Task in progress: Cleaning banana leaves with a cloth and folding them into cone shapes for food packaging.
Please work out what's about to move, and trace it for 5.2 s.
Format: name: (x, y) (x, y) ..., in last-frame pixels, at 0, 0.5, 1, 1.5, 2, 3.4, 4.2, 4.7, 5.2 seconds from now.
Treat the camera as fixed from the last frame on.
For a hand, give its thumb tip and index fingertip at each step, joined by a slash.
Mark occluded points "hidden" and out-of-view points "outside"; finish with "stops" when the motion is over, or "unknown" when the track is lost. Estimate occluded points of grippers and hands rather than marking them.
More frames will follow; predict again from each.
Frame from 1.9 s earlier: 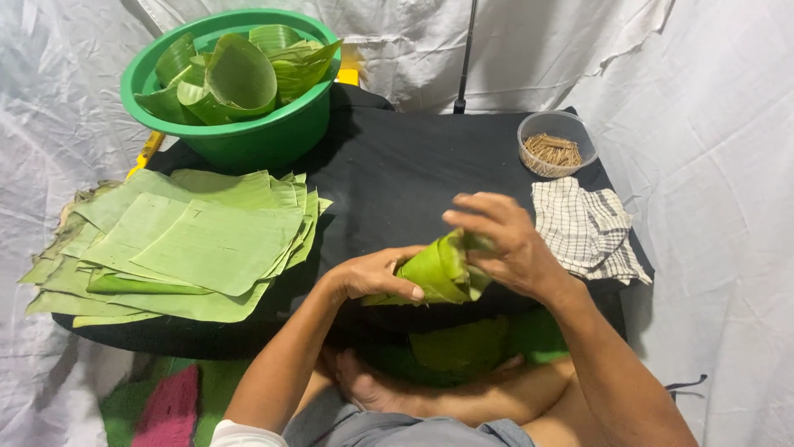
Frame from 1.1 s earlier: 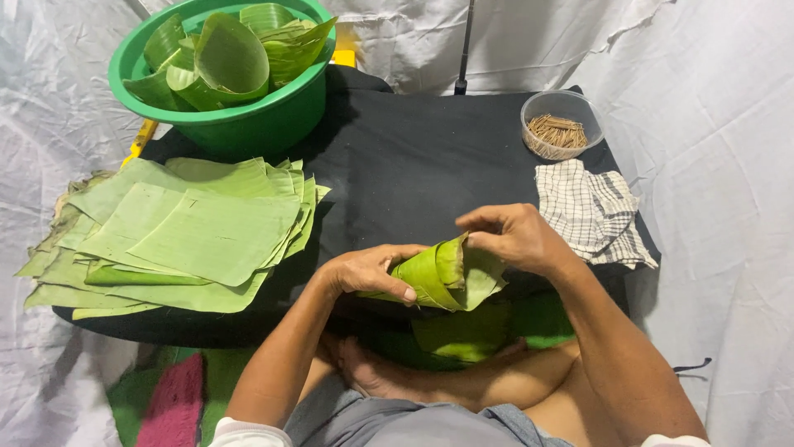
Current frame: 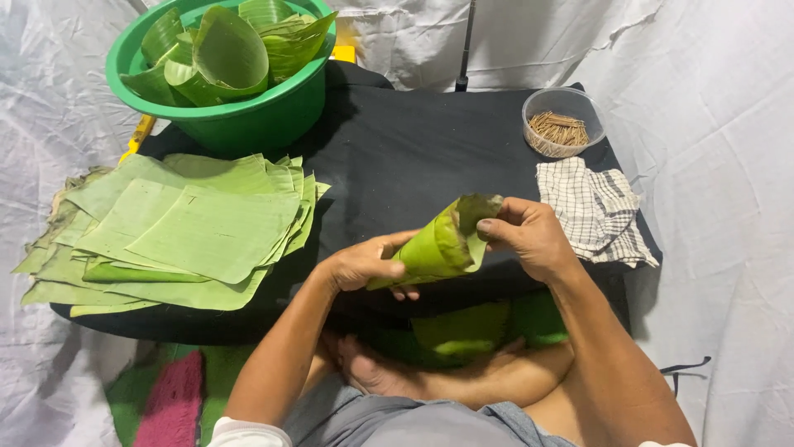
banana leaf cone with brown edge: (442, 245) (455, 229) (453, 226) (443, 235) (434, 215) (458, 183) (269, 76) outside outside
left hand: (404, 271)/(431, 230) (428, 273)/(417, 213) (418, 256)/(407, 211) (412, 271)/(413, 223) (414, 253)/(403, 207) (437, 220)/(423, 186) (344, 142)/(308, 77) (180, 61)/outside (177, 90)/outside
right hand: (475, 222)/(481, 221) (521, 187)/(502, 187) (489, 213)/(486, 204) (483, 240)/(478, 225) (503, 241)/(492, 187) (458, 219)/(465, 195) (356, 144)/(356, 103) (201, 48)/(172, 5) (206, 77)/(187, 26)

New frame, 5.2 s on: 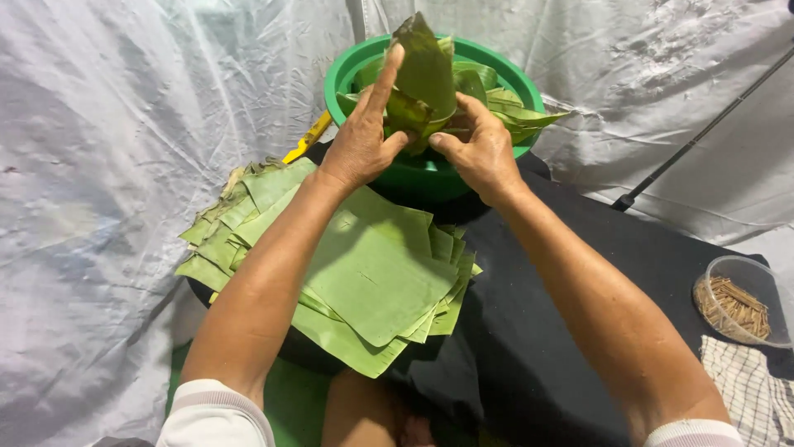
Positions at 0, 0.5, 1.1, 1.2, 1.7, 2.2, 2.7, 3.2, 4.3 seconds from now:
banana leaf cone with brown edge: (419, 84) (437, 122) (473, 19) stops
green plastic basin: (434, 122) (434, 122) (414, 120) (411, 116) (434, 125) (436, 128) (441, 124) (451, 132) (464, 136)
left hand: (401, 140)/(396, 54) (413, 162)/(413, 95) (392, 151)/(327, 138) (396, 149)/(333, 147) (417, 159)/(374, 153) (356, 143)/(347, 140) (325, 111)/(332, 117) (375, 151)/(360, 136) (439, 119)/(423, 92)
right hand: (438, 143)/(446, 95) (489, 197)/(503, 161) (537, 241)/(547, 218) (531, 236)/(540, 213) (515, 191)/(513, 191) (535, 158)/(528, 164) (484, 179)/(498, 187) (509, 173)/(523, 184) (534, 198)/(537, 206)

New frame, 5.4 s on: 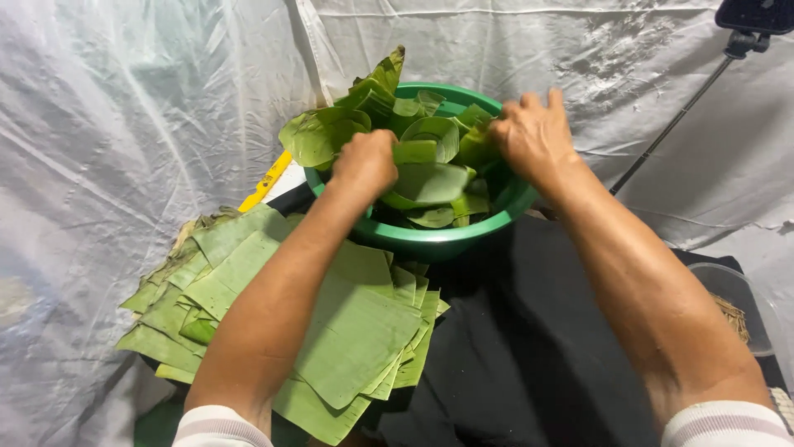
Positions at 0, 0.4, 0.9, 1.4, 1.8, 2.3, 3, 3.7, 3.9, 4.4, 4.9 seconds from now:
wide banana leaf cone: (321, 137) (321, 137) (321, 137) (321, 137) (321, 137) (321, 137) (321, 137) (340, 158) (344, 153) (337, 111) (325, 111)
rolled banana leaf cone: (426, 178) (430, 181) (427, 187) (422, 193) (424, 194) (434, 200) (459, 159) (479, 200) (478, 190) (491, 182) (517, 182)
banana leaf cone with ragged edge: (481, 144) (482, 136) (495, 147) (498, 158) (503, 132) (490, 160) (518, 150) (539, 140) stops
left hand: (382, 164)/(392, 149) (385, 165)/(395, 146) (386, 172)/(393, 148) (381, 177)/(389, 150) (379, 178)/(390, 153) (402, 185)/(406, 179) (445, 125)/(416, 129) (396, 177)/(402, 167) (390, 173)/(389, 174) (356, 152)/(354, 159) (358, 184)/(374, 163)
right hand: (504, 129)/(503, 133) (494, 153)/(496, 108) (475, 192)/(461, 189) (473, 211)/(466, 179) (479, 181)/(460, 165) (487, 143)/(501, 138) (521, 113)/(545, 142) (493, 205)/(507, 175) (487, 216)/(481, 201) (518, 190)/(511, 195) (513, 236)/(544, 184)

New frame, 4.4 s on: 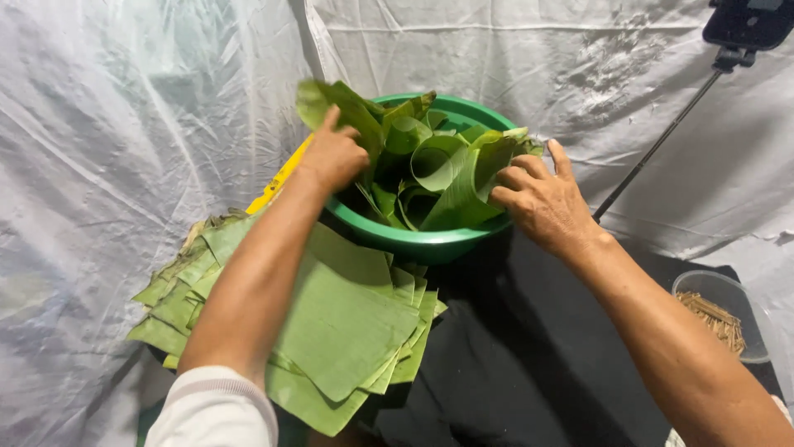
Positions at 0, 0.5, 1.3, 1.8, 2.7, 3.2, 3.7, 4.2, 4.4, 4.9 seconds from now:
wide banana leaf cone: (337, 118) (326, 118) (358, 153) stops
rolled banana leaf cone: (478, 181) (499, 182) stops
flat rectangular banana leaf piece: (346, 329) (346, 329) (346, 329) (349, 289) (384, 315) (394, 317) (525, 359) (584, 382) (593, 398) (606, 419)
left hand: (355, 157)/(354, 164) (357, 187)/(372, 168) (373, 231)/(376, 202) (299, 238)/(287, 216) (318, 280)/(308, 245) (335, 281)/(325, 263) (446, 319)/(449, 280) (519, 333)/(511, 314) (521, 336)/(522, 322) (522, 358)/(535, 351)
right hand: (505, 191)/(498, 196) (500, 232)/(527, 184) (513, 238)/(509, 230) (443, 318)/(438, 303) (427, 318)/(445, 292) (443, 318)/(451, 305) (566, 352)/(580, 335) (629, 386)/(643, 371) (642, 393)/(696, 364) (564, 357)/(558, 348)

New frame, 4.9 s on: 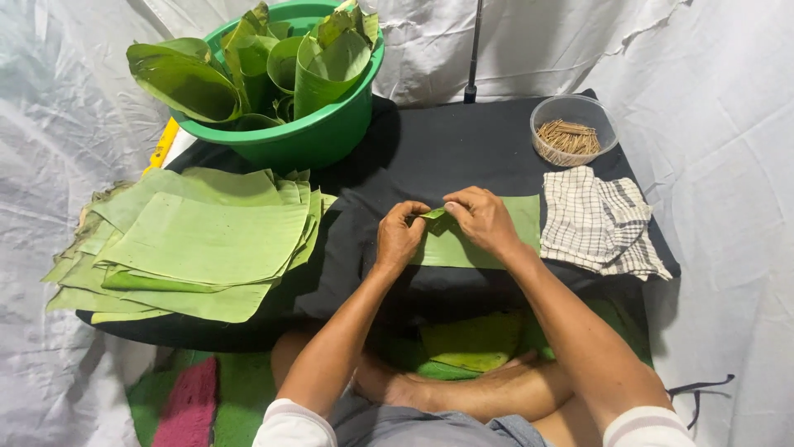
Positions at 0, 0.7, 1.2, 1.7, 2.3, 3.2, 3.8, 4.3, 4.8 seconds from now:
flat rectangular banana leaf piece: (476, 236) (472, 233) (470, 223) (469, 221) (464, 229) (477, 223) (467, 228) (471, 226) (486, 222)
white checkered cloth: (599, 222) (599, 222) (599, 222) (599, 222) (588, 222) (474, 229) (529, 226) (533, 222) (458, 224)
left hand: (419, 223)/(427, 213) (423, 221)/(420, 201) (413, 206)/(415, 197) (410, 206)/(406, 195) (401, 231)/(406, 209) (415, 238)/(412, 216) (415, 242)/(413, 218) (419, 239)/(411, 212) (415, 238)/(409, 212)
right hand: (449, 208)/(444, 203) (484, 187)/(483, 191) (534, 195)/(537, 190) (529, 219)/(541, 202) (606, 206)/(598, 204) (432, 224)/(441, 202) (504, 210)/(510, 190) (532, 200)/(526, 188) (429, 223)/(426, 204)

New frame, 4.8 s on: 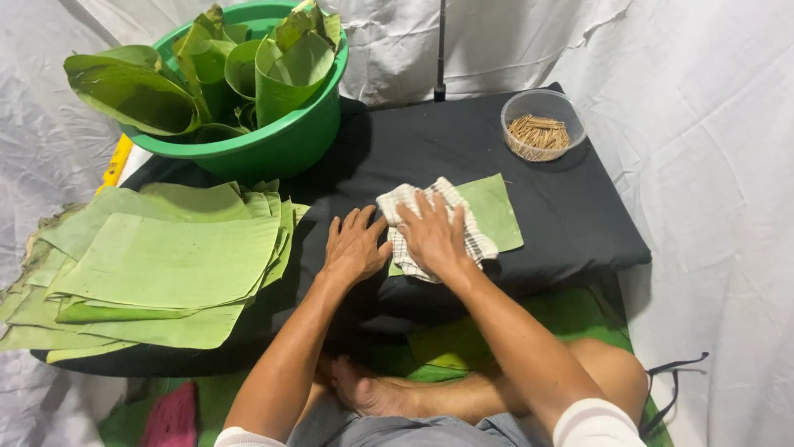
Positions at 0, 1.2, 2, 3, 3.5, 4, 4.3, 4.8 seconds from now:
flat rectangular banana leaf piece: (462, 225) (451, 225) (441, 210) (431, 218) (426, 219) (457, 212) (418, 220) (435, 216)
white checkered cloth: (434, 227) (525, 222) (542, 209) (444, 210) (482, 206) (413, 222) (474, 211) (534, 210)
left hand: (392, 245)/(385, 219) (394, 210)/(395, 202) (397, 243)/(397, 247) (389, 248)/(367, 214) (391, 250)/(369, 214) (382, 247)/(366, 215) (390, 245)/(370, 212) (391, 246)/(369, 213)
right hand: (405, 229)/(401, 209) (526, 201)/(517, 189) (560, 192)/(557, 181) (412, 208)/(418, 190) (469, 197)/(461, 186) (383, 225)/(388, 206) (446, 209)/(450, 191) (530, 191)/(520, 181)

